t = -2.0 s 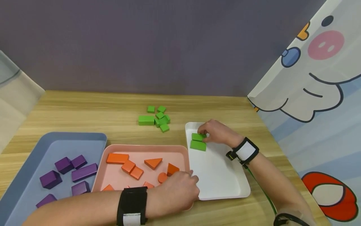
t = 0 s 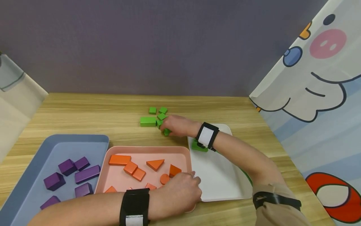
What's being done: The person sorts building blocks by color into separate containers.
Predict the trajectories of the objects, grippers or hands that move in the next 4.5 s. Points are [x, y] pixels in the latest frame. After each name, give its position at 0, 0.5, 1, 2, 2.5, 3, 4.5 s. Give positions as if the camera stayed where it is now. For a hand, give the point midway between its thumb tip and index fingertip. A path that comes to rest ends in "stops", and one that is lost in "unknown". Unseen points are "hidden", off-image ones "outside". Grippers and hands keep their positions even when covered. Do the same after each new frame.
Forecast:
small green cube: [166, 132] [183, 127] [208, 131] [214, 139] stops
right hand: [167, 135] [181, 131] [207, 133] [215, 142] [215, 139] [195, 125] [168, 125]

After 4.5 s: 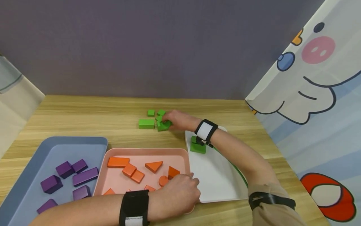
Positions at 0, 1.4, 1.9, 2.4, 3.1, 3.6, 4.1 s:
green arch block: [164, 126] [205, 142] [211, 154] stops
right hand: [166, 127] [208, 145] [216, 156] [218, 158] [216, 152] [187, 120] unknown

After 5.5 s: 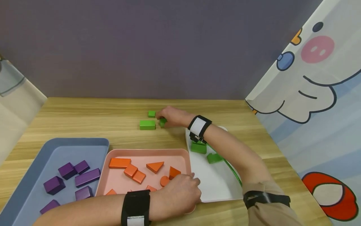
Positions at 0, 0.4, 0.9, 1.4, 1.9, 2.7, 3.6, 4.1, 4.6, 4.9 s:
small green cube: [163, 122] [174, 126] [193, 142] [199, 158] [199, 163] stops
small green cube: hidden [162, 112] [162, 112] [162, 112] [162, 112] [162, 112] [162, 112] [161, 113] [165, 113] [175, 118]
right hand: [163, 124] [173, 129] [193, 145] [200, 161] [200, 165] [190, 144] [159, 114] [161, 117] [165, 116] [172, 121]

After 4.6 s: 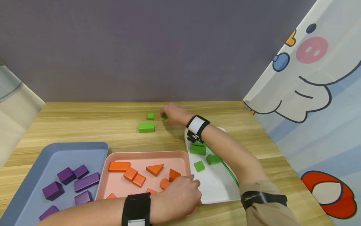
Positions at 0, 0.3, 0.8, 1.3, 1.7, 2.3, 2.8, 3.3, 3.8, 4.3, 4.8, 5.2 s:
small green cube: [165, 117] [174, 122] [200, 142] [215, 166] [216, 173] stops
small green cube: [150, 117] [150, 117] [150, 117] [150, 117] [150, 117] [150, 117] [150, 117] [150, 117] [150, 117] [152, 118] [162, 114] [178, 118]
right hand: [164, 120] [172, 126] [197, 146] [214, 170] [216, 177] [218, 177] [210, 162] [176, 123] [153, 115] [152, 121] [160, 118] [176, 123]

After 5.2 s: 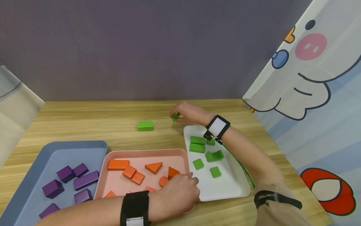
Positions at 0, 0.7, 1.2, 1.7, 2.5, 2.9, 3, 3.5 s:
small green cube: [175, 117] [214, 144] [223, 163] [224, 169] stops
right hand: [174, 121] [214, 147] [224, 167] [225, 172] [219, 156] [191, 131] [183, 125] unknown

